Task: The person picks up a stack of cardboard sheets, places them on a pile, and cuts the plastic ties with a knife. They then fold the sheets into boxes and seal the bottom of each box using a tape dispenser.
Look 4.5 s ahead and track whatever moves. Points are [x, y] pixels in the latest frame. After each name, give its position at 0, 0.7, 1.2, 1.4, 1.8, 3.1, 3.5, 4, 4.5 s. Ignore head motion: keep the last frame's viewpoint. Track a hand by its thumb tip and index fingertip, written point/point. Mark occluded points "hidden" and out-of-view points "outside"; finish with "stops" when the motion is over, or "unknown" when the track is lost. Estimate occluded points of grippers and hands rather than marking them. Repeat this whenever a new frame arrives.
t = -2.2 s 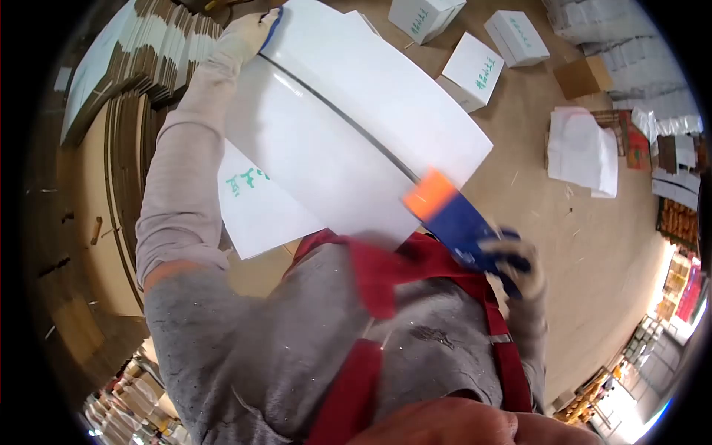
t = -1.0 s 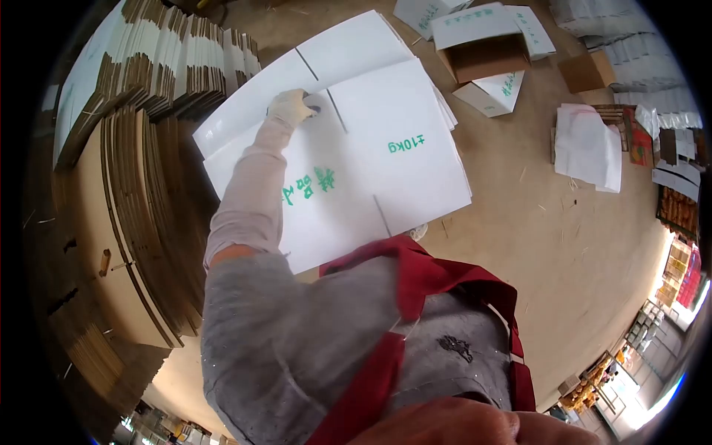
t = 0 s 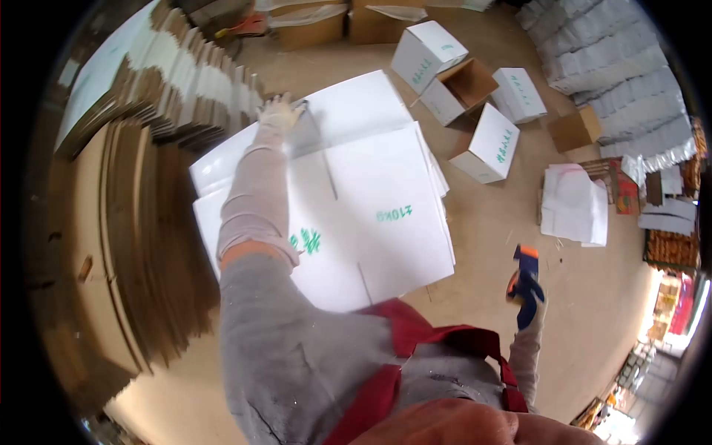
blue and orange tape dispenser: [524, 270] [511, 284] [599, 224] [533, 218] [534, 149] [487, 194] [422, 205] [420, 219] [387, 196]
white cardboard box with green print: [334, 222] [331, 238] [356, 177] [354, 157] [345, 164] [383, 172] [405, 182] [406, 181] [396, 190]
left hand: [304, 106]/[286, 93] [323, 187]/[322, 168] [375, 276]/[407, 245] [386, 266]/[399, 249] [462, 421]/[451, 385] [363, 81]/[335, 78] [280, 92]/[324, 130] [374, 168]/[392, 201] [294, 126]/[285, 126]
right hand: [524, 287]/[521, 277] [517, 292]/[516, 280] [605, 244]/[593, 224] [517, 259]/[524, 227] [506, 189]/[512, 176] [489, 271]/[483, 247] [450, 273]/[431, 255] [462, 293]/[447, 275] [444, 237]/[416, 216]

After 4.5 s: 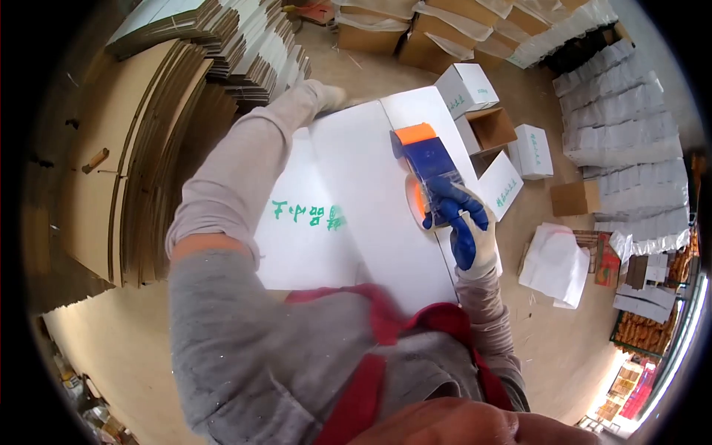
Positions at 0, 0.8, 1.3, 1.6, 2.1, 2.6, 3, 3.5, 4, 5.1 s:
blue and orange tape dispenser: [424, 165] [442, 312] [446, 315] [465, 303] [500, 284] [488, 204] [501, 154] [504, 161] [454, 175] [403, 189]
white cardboard box with green print: [400, 200] [359, 181] [395, 175] [503, 149] stops
white cardboard box with green print: [311, 222] [311, 222] [311, 222] [311, 222] [361, 218] [419, 232] [421, 250] [408, 223] [380, 231] [388, 201]
left hand: [348, 106]/[338, 104] [388, 76]/[361, 65] [437, 67]/[421, 56] [393, 110]/[387, 95] [358, 173]/[360, 150] [376, 228]/[385, 212] [462, 352]/[450, 315] [400, 163]/[383, 131] [338, 90]/[321, 57] [372, 144]/[381, 150]
right hand: [457, 203]/[438, 187] [453, 340]/[454, 328] [451, 297]/[443, 293] [475, 315]/[476, 303] [508, 294]/[504, 283] [470, 243]/[482, 221] [476, 181]/[479, 168] [478, 184]/[479, 172] [428, 227]/[423, 209] [432, 252]/[423, 237]

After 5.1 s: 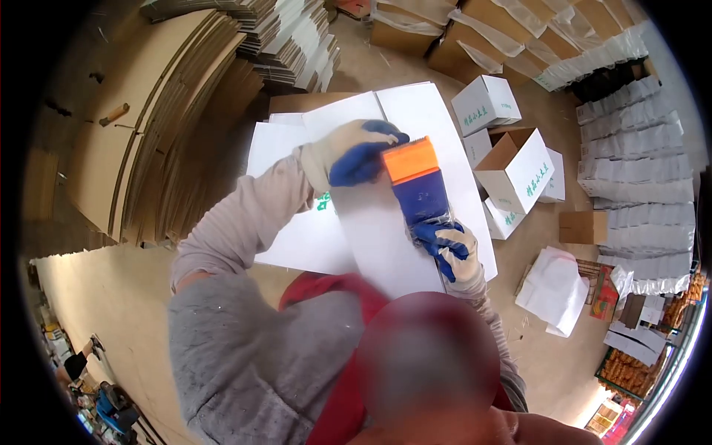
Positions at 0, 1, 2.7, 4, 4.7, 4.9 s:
blue and orange tape dispenser: [417, 184] [425, 155] [516, 292] [549, 178] [528, 180] [527, 179]
white cardboard box with green print: [400, 195] [398, 200] [498, 155] [410, 58] stops
white cardboard box with green print: [306, 217] [306, 217] [306, 217] [433, 188] [410, 199] [399, 193]
left hand: [394, 133]/[401, 141] [390, 131]/[398, 118] [568, 99]/[583, 73] [389, 292]/[393, 264] [441, 173]/[464, 139] [395, 167]/[402, 138]
right hand: [437, 251]/[431, 235] [439, 205]/[429, 187] [499, 305]/[516, 300] [523, 199]/[527, 186] [502, 195]/[507, 193] [484, 198]/[492, 196]

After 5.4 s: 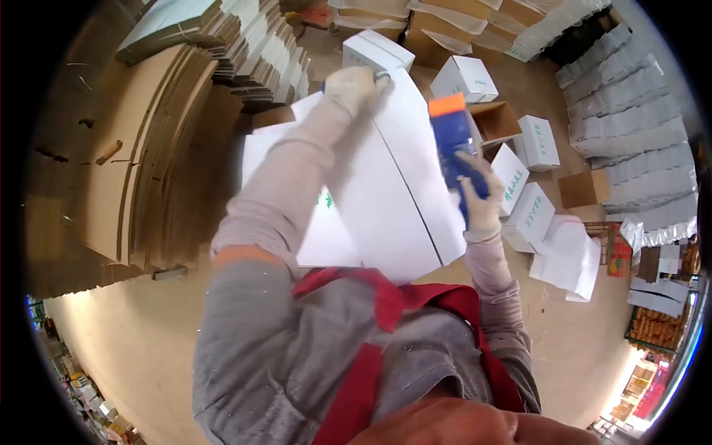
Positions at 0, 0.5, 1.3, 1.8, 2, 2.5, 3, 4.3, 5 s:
blue and orange tape dispenser: [454, 136] [410, 135] [398, 115] [389, 122] [395, 138] [386, 140] [452, 309] [513, 310] [498, 191]
white cardboard box with green print: [389, 178] [389, 180] [392, 184] [392, 181] [388, 181] [394, 181] [373, 189] [447, 139] [447, 139]
white cardboard box with green print: [317, 222] [317, 222] [317, 222] [317, 222] [317, 222] [317, 222] [317, 222] [387, 204] [439, 193]
left hand: [389, 80]/[367, 76] [363, 111]/[372, 104] [371, 108]/[376, 92] [362, 79]/[362, 70] [352, 63]/[347, 62] [338, 64]/[325, 59] [379, 77]/[359, 71] [340, 142]/[348, 126] [387, 175]/[396, 173]
right hand: [456, 177]/[455, 155] [430, 173]/[422, 155] [414, 152]/[404, 137] [412, 164]/[401, 148] [420, 174]/[408, 161] [418, 175]/[402, 162] [466, 342]/[463, 331] [511, 330]/[516, 320] [473, 220]/[484, 211]

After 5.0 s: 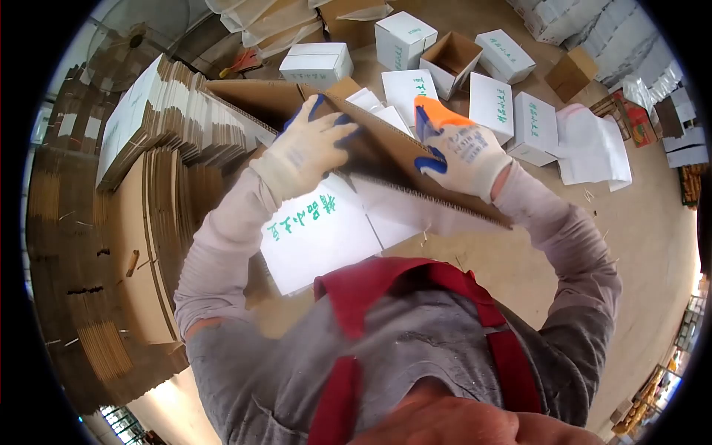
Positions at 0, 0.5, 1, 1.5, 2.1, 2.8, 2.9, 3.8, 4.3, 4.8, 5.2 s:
blue and orange tape dispenser: [437, 118] [415, 72] [418, 73] [372, 109] [314, 158] [316, 156] [308, 137] [475, 260] [493, 175] [505, 282] [504, 106]
white cardboard box with green print: [362, 156] [338, 166] [343, 172] [341, 174] [370, 167] [372, 164] [370, 166] [367, 177] [421, 76] [467, 62] [467, 62]
white cardboard box with green print: [334, 228] [334, 228] [334, 228] [334, 228] [334, 228] [334, 228] [334, 228] [334, 228] [334, 228] [347, 197] [364, 147]
left hand: [324, 166]/[329, 160] [430, 261]/[400, 236] [297, 98]/[282, 76] [251, 97]/[234, 82] [270, 94]/[270, 90] [286, 123]/[294, 123] [282, 111]/[282, 107] [303, 85]/[289, 83] outside [326, 156]/[322, 136] [333, 166]/[345, 146]
right hand: [425, 160]/[437, 145] [393, 109]/[391, 107] [387, 111]/[383, 105] [371, 158]/[365, 150] [348, 194]/[326, 196] [355, 191]/[332, 187] [351, 177]/[332, 165] [496, 292]/[488, 279] [504, 198]/[502, 184] [509, 273]/[504, 276] [510, 115]/[503, 114]

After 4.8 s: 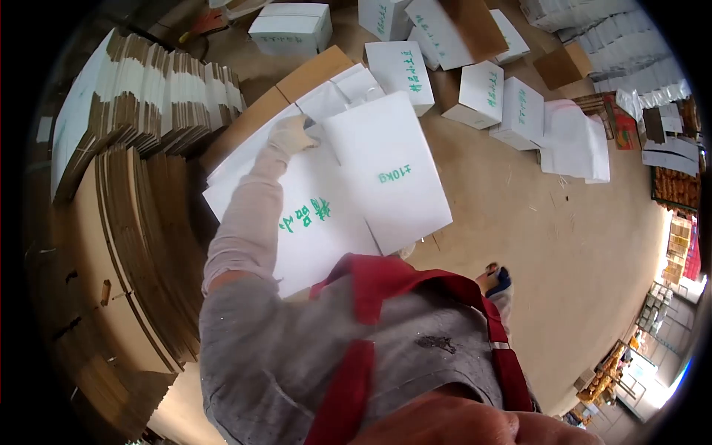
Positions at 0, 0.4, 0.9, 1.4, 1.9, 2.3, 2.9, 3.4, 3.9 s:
blue and orange tape dispenser: [491, 275] [535, 131] [471, 65] [431, 86] [392, 110] [376, 132] [316, 196] [321, 192] [345, 161]
white cardboard box with green print: [339, 195] [402, 178] [421, 220] [369, 237] [339, 252] [356, 232] [344, 195] [346, 191] [321, 210]
left hand: [316, 149]/[309, 122] [363, 205]/[378, 179] [370, 302]/[381, 274] [395, 241]/[376, 228] [304, 229]/[284, 201] [287, 100]/[265, 102] [230, 191]/[287, 147] [281, 161]/[287, 158] [262, 133]/[267, 118]
right hand: [494, 266]/[490, 268] [540, 143]/[531, 136] [452, 115]/[456, 108] [418, 127]/[417, 115] [378, 187]/[378, 162] [393, 192]/[370, 180] [358, 238]/[333, 247] [374, 236]/[354, 237] [397, 215]/[384, 194]

